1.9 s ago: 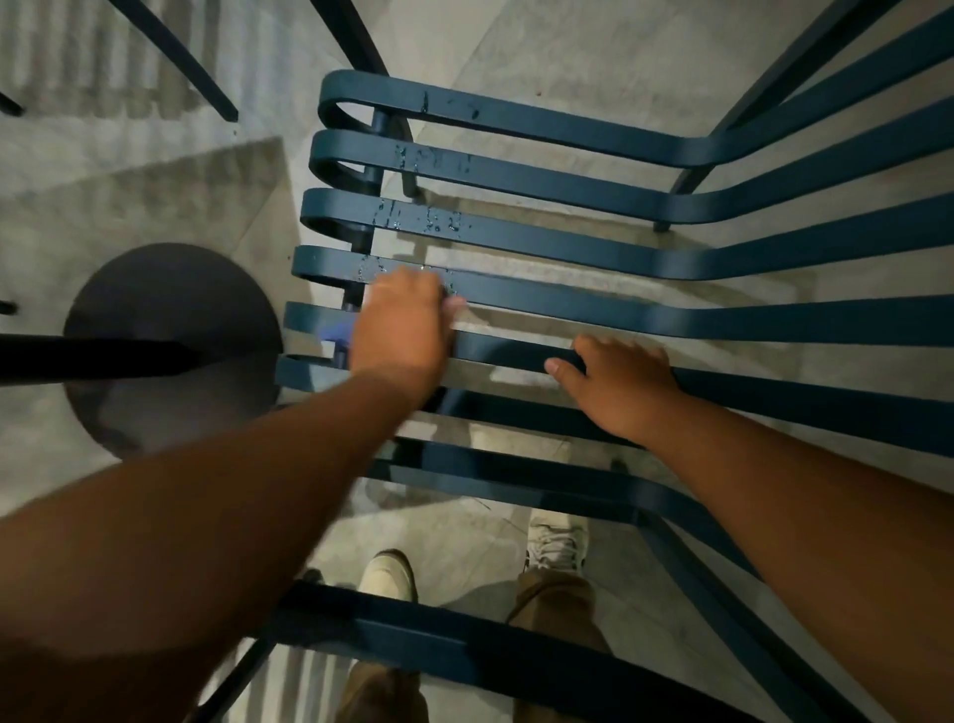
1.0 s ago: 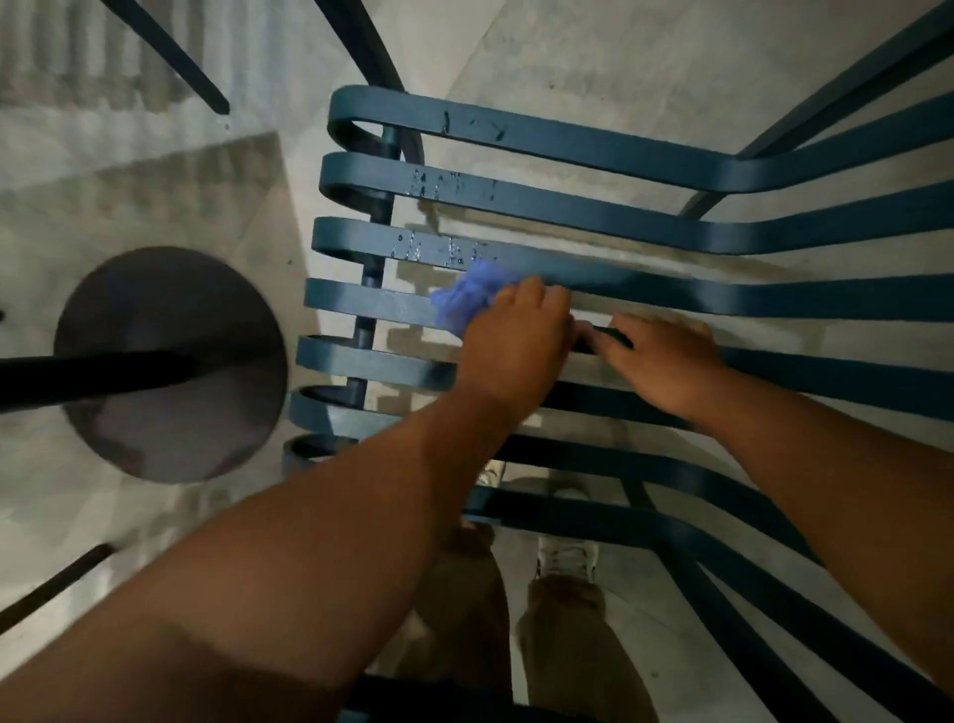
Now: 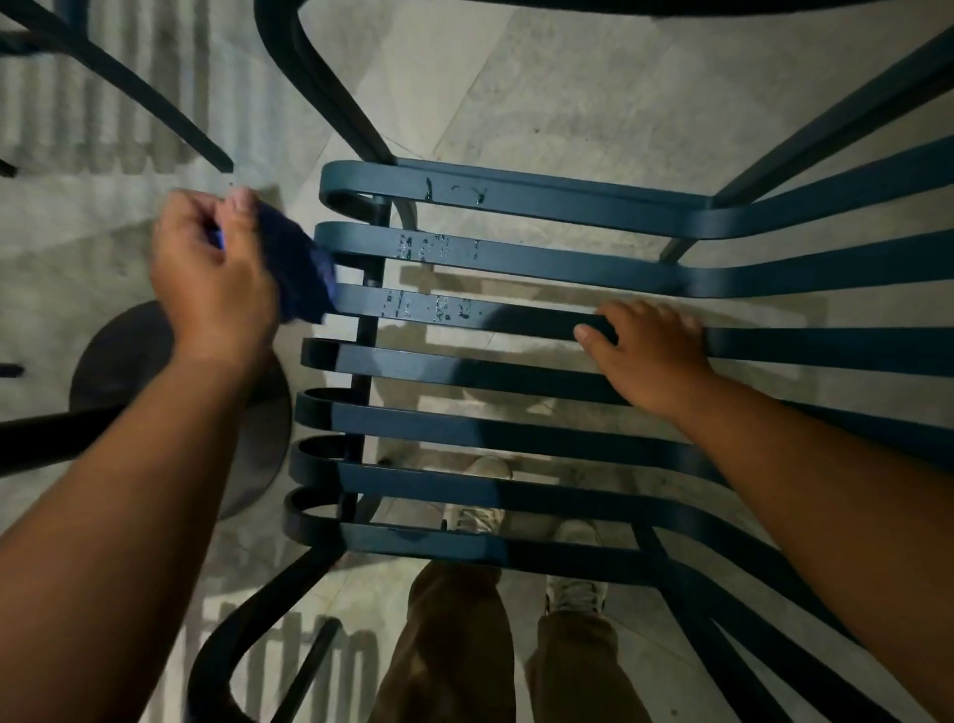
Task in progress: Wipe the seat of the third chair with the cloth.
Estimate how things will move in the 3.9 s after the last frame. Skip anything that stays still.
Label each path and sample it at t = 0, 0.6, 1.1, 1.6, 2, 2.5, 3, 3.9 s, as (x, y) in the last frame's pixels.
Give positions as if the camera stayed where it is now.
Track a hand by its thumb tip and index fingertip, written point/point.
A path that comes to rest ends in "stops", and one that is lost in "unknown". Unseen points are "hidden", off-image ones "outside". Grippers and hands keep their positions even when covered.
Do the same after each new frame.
blue cloth: (291, 268) (367, 272) (463, 289) (252, 164) (462, 232) (432, 239) (256, 151) (353, 186)
left hand: (235, 192)/(242, 218) (450, 306)/(422, 311) (504, 268)/(494, 298) (349, 150)/(336, 183) (556, 258)/(534, 253) (534, 238)/(507, 259) (295, 58)/(284, 107) (445, 144)/(415, 165)
right hand: (578, 325)/(596, 318) (577, 319)/(593, 324) (578, 318)/(593, 293) (581, 262)/(602, 261) (580, 260)/(601, 270) (577, 263)/(597, 265) (596, 219)/(614, 196) (593, 230)/(613, 194)

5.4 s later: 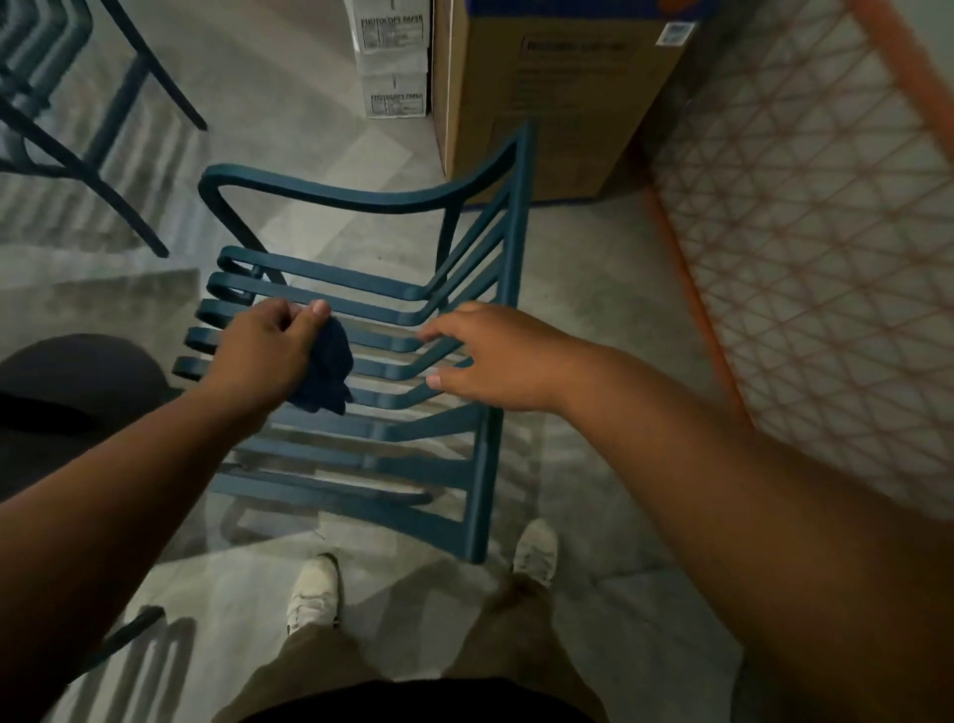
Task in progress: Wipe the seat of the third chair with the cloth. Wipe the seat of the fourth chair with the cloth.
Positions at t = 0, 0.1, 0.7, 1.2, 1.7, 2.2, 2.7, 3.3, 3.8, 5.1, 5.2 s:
blue cloth: (322, 365) (384, 340) (485, 224) (412, 149) (369, 95) (218, 22) outside outside (1, 88) outside outside
left hand: (320, 300)/(321, 327) (379, 272)/(380, 297) (471, 153)/(464, 185) (376, 99)/(388, 132) (319, 70)/(341, 97) (169, 6)/(192, 19) outside outside outside outside outside
right hand: (424, 377)/(417, 332) (472, 355)/(455, 313) (569, 195)/(538, 172) (472, 64)/(443, 63) (380, 20)/(356, 34) outside outside outside (51, 54)/(75, 68) (32, 49)/(47, 55) (1, 39)/(12, 45)

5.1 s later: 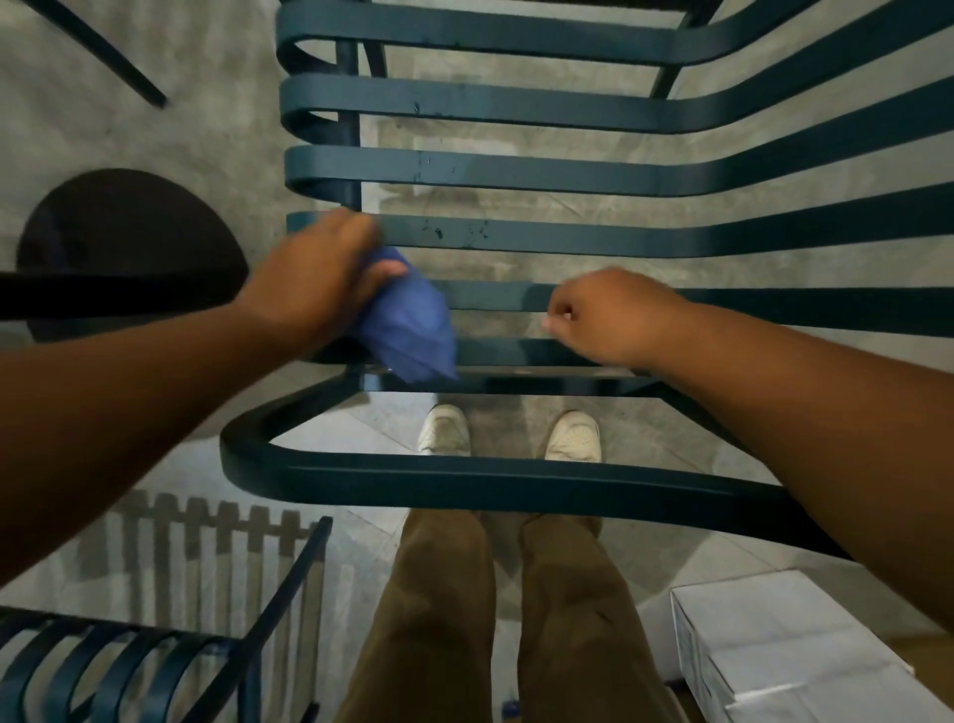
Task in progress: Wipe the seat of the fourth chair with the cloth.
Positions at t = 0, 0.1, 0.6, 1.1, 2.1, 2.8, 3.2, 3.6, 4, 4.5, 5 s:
blue cloth: (402, 321) (376, 312) (484, 321) (471, 273) (407, 217) (425, 163) (504, 167) (541, 162) (396, 94) (462, 95) (552, 36)
left hand: (398, 264)/(380, 257) (361, 249)/(336, 250) (470, 260)/(440, 256) (455, 194)/(435, 214) (387, 208)/(371, 147) (404, 162)/(392, 139) (483, 162)/(469, 145) (521, 147)/(511, 144) (370, 81)/(360, 61) (437, 99)/(438, 64) (519, 43)/(518, 19)
right hand: (540, 320)/(555, 325) (539, 276)/(554, 272) (541, 308)/(569, 303) (553, 277)/(562, 267) (547, 238)/(562, 242) (549, 165)/(562, 179) (546, 166)/(566, 184) (556, 170)/(565, 167) (565, 94)/(571, 104) (565, 80)/(571, 85) (576, 19)/(583, 36)

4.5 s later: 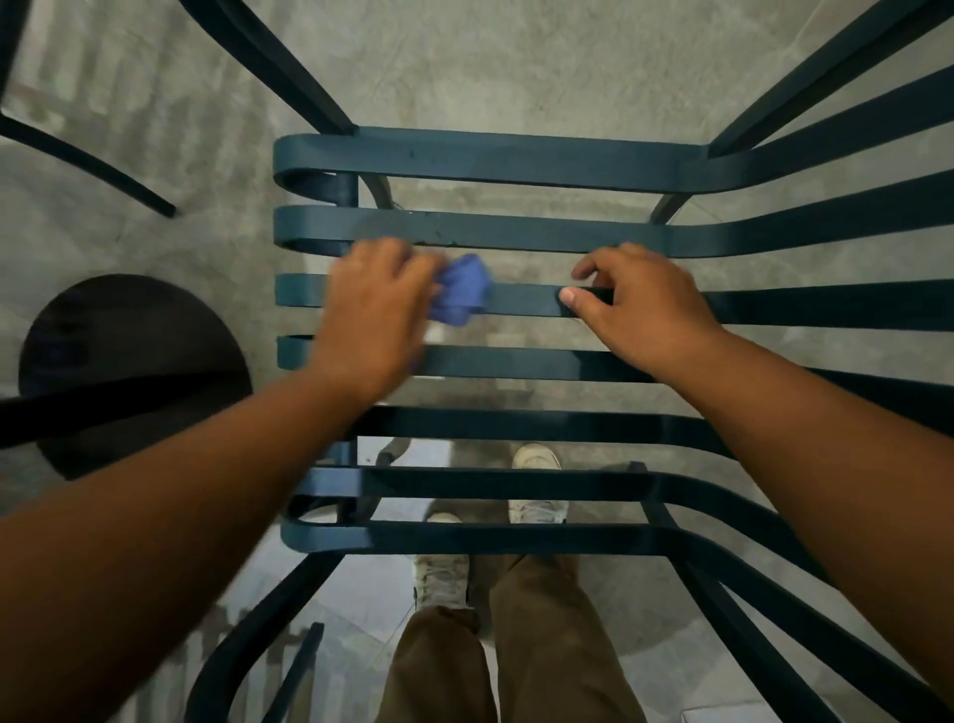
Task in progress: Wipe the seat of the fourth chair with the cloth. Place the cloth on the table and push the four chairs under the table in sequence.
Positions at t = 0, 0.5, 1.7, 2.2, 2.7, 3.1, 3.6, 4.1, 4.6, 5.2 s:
blue cloth: (459, 289) (551, 232) (441, 211) (441, 420) outside outside outside outside outside hidden
left hand: (433, 296)/(435, 260) (518, 237)/(517, 214) (406, 251)/(416, 204) (409, 423)/(429, 400) outside outside outside outside unknown
right hand: (564, 279)/(571, 274) (576, 217)/(583, 222) (555, 308)/(564, 259) (550, 508)/(545, 426) outside unknown

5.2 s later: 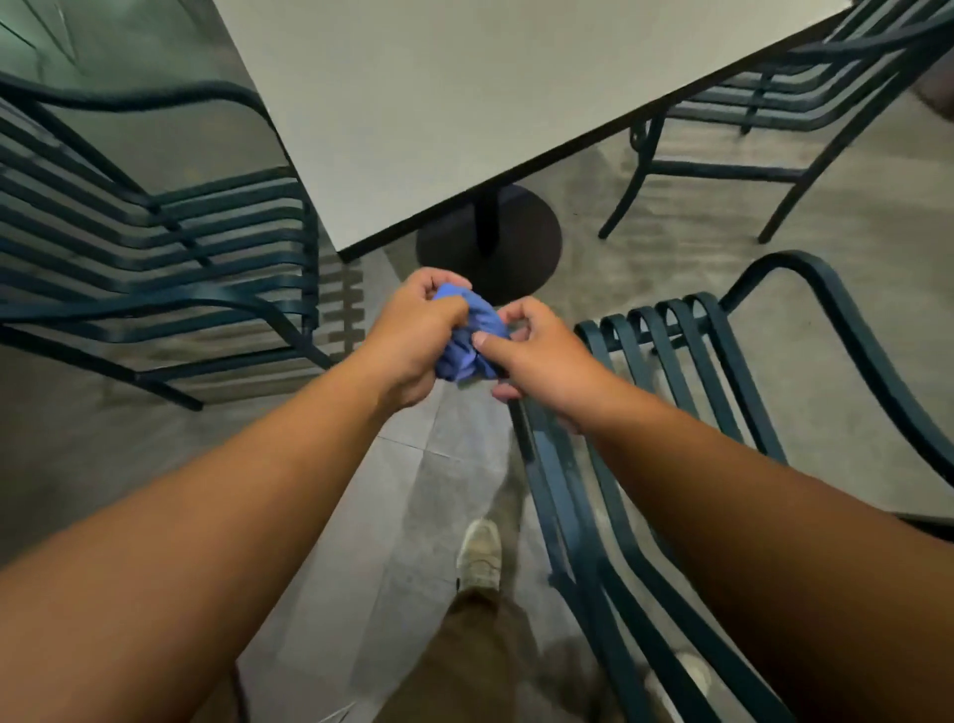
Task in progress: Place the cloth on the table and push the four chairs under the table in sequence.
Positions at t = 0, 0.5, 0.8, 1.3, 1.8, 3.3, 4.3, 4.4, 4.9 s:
blue cloth: (468, 335) (386, 179) (405, 188) (394, 163) (377, 171) stops
teal slatted metal armchair: (686, 499) (686, 499) (686, 499) (686, 499) (686, 499) (681, 460) (628, 362) (619, 346) (594, 306)
left hand: (451, 321)/(466, 295) (360, 154)/(357, 126) (353, 174)/(377, 165) (399, 186)/(382, 146) (562, 339)/(532, 284) outside outside/(866, 555) outside/(845, 518) (927, 373)/(782, 418)
right hand: (474, 337)/(492, 329) (396, 214)/(418, 178) (407, 237)/(424, 203) (401, 260)/(411, 205) (599, 377)/(594, 314) outside outside outside outside/(915, 306)

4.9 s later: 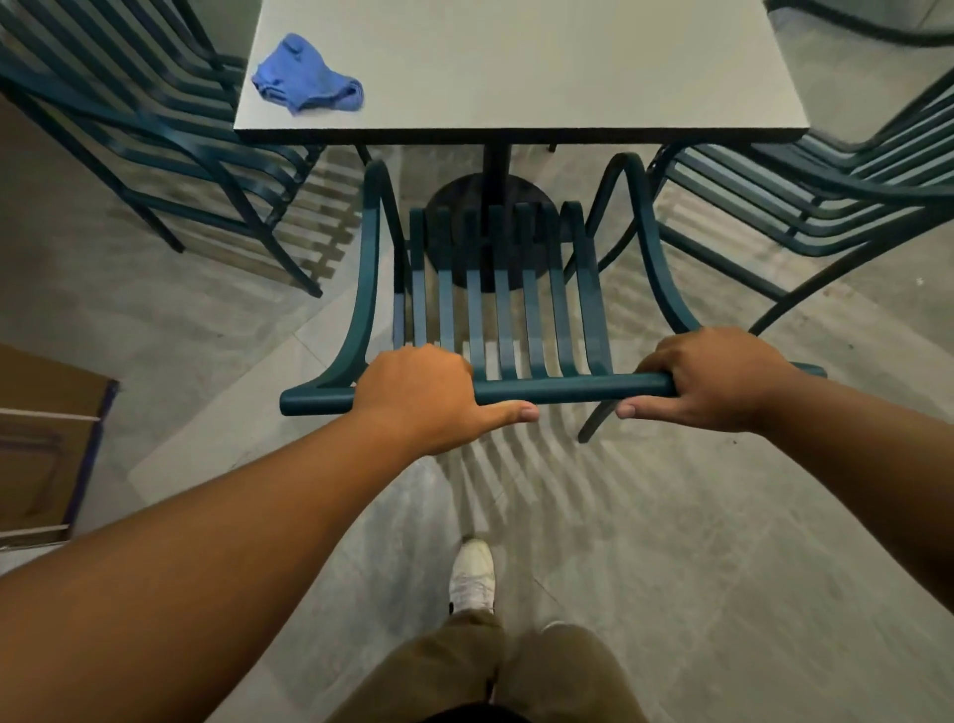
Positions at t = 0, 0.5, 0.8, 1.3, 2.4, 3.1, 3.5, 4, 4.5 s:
teal slatted metal armchair: (502, 310) (501, 300) (501, 295) (503, 282) (572, 250) stops
teal slatted metal armchair: (797, 194) (797, 194) (797, 194) (797, 194) (797, 194) (797, 194) (822, 137) (809, 155) (813, 161)
left hand: (538, 412)/(452, 411) (535, 367)/(454, 383) (536, 362)/(458, 372) (597, 368)/(545, 323) outside outside outside outside outside
right hand: (615, 406)/(646, 391) (612, 371)/(641, 366) (612, 365)/(646, 361) (638, 388)/(637, 327) outside outside outside outside outside

